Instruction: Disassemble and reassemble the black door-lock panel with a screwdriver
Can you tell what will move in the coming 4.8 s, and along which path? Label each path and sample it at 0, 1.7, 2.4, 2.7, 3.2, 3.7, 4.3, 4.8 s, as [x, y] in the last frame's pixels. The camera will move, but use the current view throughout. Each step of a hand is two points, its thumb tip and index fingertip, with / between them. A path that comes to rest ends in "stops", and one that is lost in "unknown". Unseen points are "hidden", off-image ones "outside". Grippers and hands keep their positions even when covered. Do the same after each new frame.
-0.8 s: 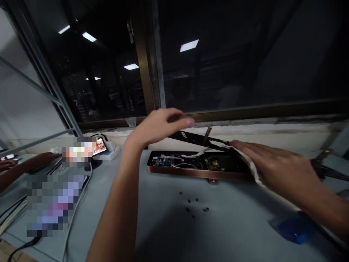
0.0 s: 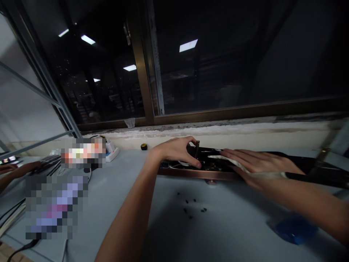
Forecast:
black metal back plate: [226, 158] [223, 161] [223, 160] [220, 160] [220, 161] [218, 161] [219, 161] [221, 162]
white cable with black end: [251, 173] hidden [260, 156] [262, 164] stops
left hand: [201, 167]/[199, 147] [189, 175]/[181, 153] [191, 172]/[185, 154] [191, 173]/[186, 155] [193, 175]/[186, 158] [187, 180]/[185, 158] [184, 178]/[183, 154] [180, 177]/[179, 154]

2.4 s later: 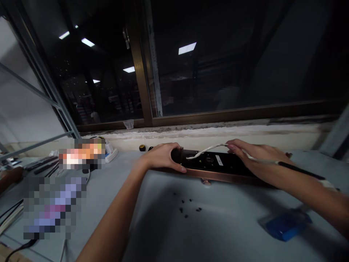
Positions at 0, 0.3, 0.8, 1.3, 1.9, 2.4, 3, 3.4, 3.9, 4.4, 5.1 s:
white cable with black end: [250, 157] [252, 164] [242, 183] stops
left hand: [187, 173]/[181, 155] [186, 173]/[182, 156] [188, 176]/[183, 159] [182, 180]/[182, 159] [179, 178]/[180, 155] [176, 177]/[176, 155] [175, 175]/[173, 156] [170, 173]/[168, 156] [170, 174]/[169, 157] [170, 175]/[170, 158] [160, 152]/[162, 150]
right hand: [229, 146]/[226, 151] [224, 157]/[221, 154] [224, 169]/[220, 162] [224, 167]/[216, 154] [226, 168]/[220, 157] [231, 169]/[226, 155] [232, 171]/[225, 160] [223, 169]/[220, 158] [222, 167]/[220, 158] [223, 164]/[221, 159] [272, 147]/[258, 145]

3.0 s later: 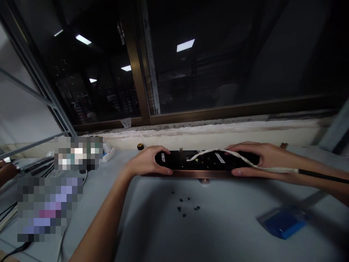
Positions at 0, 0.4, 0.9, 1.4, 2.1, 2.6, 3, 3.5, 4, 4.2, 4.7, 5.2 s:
left hand: [173, 173]/[171, 154] [167, 172]/[166, 154] [168, 172]/[167, 155] [167, 174]/[168, 157] [157, 151]/[160, 149] [150, 150]/[153, 153] [152, 150]/[153, 152] [154, 156]/[154, 148] [155, 157]/[154, 149] [155, 156]/[155, 148] [150, 152]/[151, 148] [154, 153]/[154, 149]
right hand: [230, 169]/[224, 157] [222, 167]/[219, 155] [221, 164]/[218, 155] [222, 162]/[219, 156] [271, 143]/[257, 141] [266, 155]/[257, 150] [265, 156]/[255, 149] [266, 155]/[257, 151] unknown

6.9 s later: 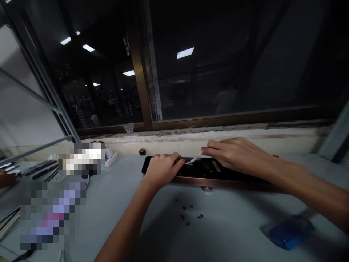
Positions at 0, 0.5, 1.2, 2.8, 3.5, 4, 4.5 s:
white cable with black end: [200, 154] [204, 163] [249, 183] stops
blue-handled screwdriver: [292, 229] [292, 229] [292, 229] hidden [236, 230] [247, 227] [264, 159]
left hand: [183, 161]/[177, 163] [180, 162]/[174, 163] [189, 187]/[183, 161] [160, 181]/[163, 169] [154, 176]/[157, 172] [187, 228]/[185, 226] [184, 225]/[187, 226]
right hand: [212, 152]/[203, 155] [212, 160]/[214, 169] [221, 180]/[208, 160] [281, 239]/[243, 214] [238, 236]/[213, 219] [255, 234]/[227, 212] [263, 149]/[260, 143]

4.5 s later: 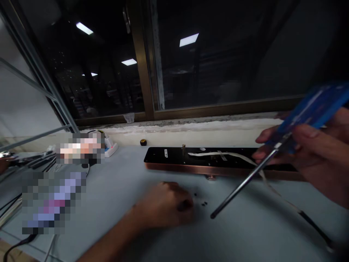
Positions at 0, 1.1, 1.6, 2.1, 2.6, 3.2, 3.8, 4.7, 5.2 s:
blue-handled screwdriver: [281, 144] [295, 131] [287, 118] [276, 101] [263, 79] [160, 100] [151, 114] [133, 111] [133, 111]
small black screw: [188, 205] [200, 156] [202, 165] [207, 172] [179, 149] [144, 158] [142, 159] [146, 158] [146, 158]
left hand: [187, 212]/[190, 213] [203, 159]/[198, 156] [205, 168]/[201, 165] [208, 175]/[210, 170] [152, 137]/[154, 133] [151, 155]/[153, 153] stops
right hand: [288, 130]/[281, 125] [332, 110]/[325, 113] unknown

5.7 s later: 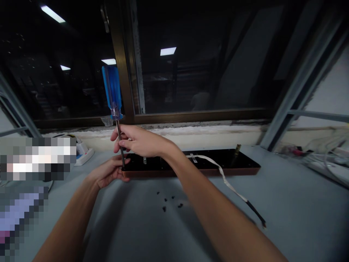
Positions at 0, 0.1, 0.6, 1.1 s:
right hand: [119, 144]/[114, 142] [117, 145]/[113, 142] [119, 139]/[111, 137] [112, 141]/[109, 134]

